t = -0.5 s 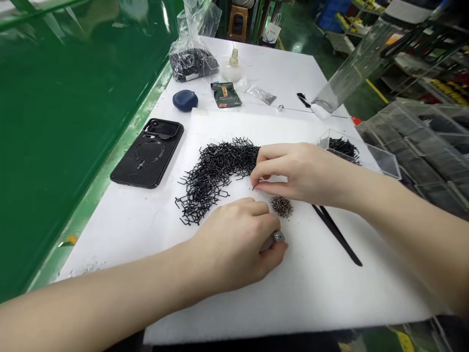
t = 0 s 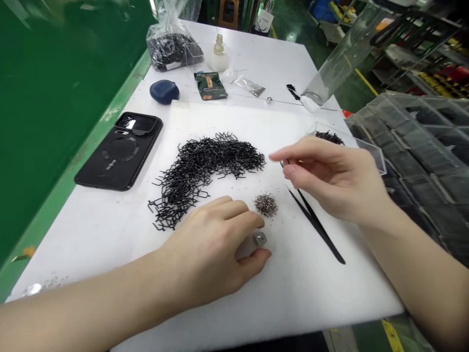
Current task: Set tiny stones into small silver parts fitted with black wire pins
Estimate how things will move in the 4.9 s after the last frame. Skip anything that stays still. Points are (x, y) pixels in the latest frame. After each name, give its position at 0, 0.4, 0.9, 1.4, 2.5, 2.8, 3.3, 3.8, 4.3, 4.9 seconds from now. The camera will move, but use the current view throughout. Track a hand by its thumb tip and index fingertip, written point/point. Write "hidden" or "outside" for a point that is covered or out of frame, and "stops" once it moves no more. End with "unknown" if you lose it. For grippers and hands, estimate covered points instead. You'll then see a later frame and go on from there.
small silver metal block: (259, 238) (261, 243) (268, 224) (264, 207) (261, 191) (261, 192) (263, 196) (269, 203) (268, 202) (266, 197)
black wire pin: (283, 164) (287, 178) (284, 173) (283, 190) (276, 190) (277, 191) (279, 197) (284, 205) (282, 204) (281, 197)
left hand: (269, 240)/(266, 237) (268, 238)/(272, 237) (273, 238)/(292, 229) (281, 242)/(271, 201) (287, 212)/(267, 182) (286, 213)/(267, 184) (286, 217)/(269, 190) (299, 227)/(272, 199) (295, 228)/(268, 199) (290, 223)/(270, 192)
right hand: (278, 173)/(270, 161) (272, 185)/(290, 190) (274, 176)/(286, 174) (278, 191)/(290, 196) (273, 194)/(308, 183) (272, 197)/(305, 181) (275, 198)/(303, 193) (274, 203)/(300, 201) (273, 205)/(297, 201) (274, 198)/(298, 193)

